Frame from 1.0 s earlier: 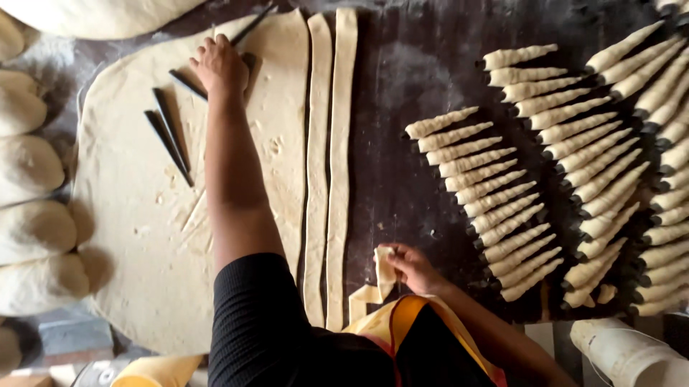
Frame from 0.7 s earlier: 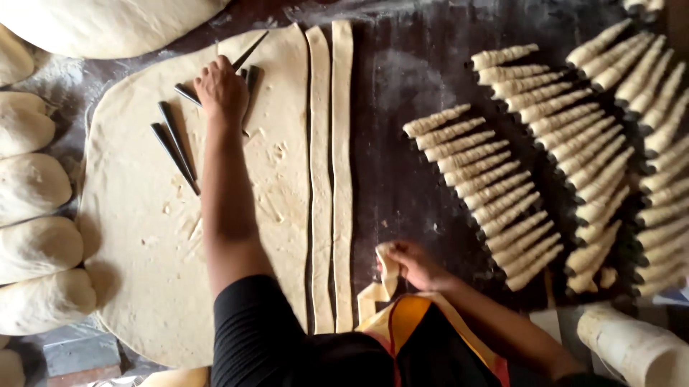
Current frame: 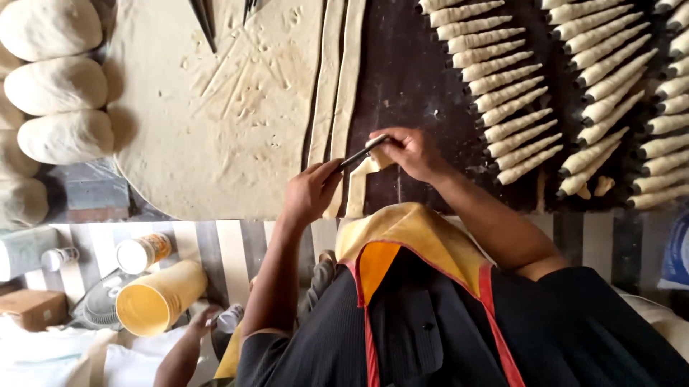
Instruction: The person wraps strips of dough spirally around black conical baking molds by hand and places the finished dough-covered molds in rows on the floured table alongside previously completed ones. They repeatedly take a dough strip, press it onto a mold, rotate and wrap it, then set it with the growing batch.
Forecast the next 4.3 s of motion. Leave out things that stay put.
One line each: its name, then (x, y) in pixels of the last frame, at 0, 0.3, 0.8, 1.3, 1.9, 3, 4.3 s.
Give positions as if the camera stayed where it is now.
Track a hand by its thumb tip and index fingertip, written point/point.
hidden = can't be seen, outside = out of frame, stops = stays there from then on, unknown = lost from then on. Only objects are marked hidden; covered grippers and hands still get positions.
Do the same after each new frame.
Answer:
black conical baking mold: (356, 156) (357, 169) (355, 168) (365, 173) (358, 161) (378, 153) (390, 168)
long pale dough strip: (361, 175) (367, 180) (370, 175) (378, 172) (379, 161) (389, 148) (395, 167)
left hand: (339, 175)/(340, 160) (344, 186)/(343, 174) (339, 190)/(343, 182) (346, 187)/(364, 189) (344, 175)/(345, 158) (350, 170)/(353, 163) (348, 173)/(356, 167)
right hand: (382, 146)/(373, 137) (380, 152)/(368, 153) (375, 140)/(368, 123) (389, 146)/(379, 139) (382, 146)/(373, 134) (380, 157)/(372, 146) (372, 178)/(368, 161)

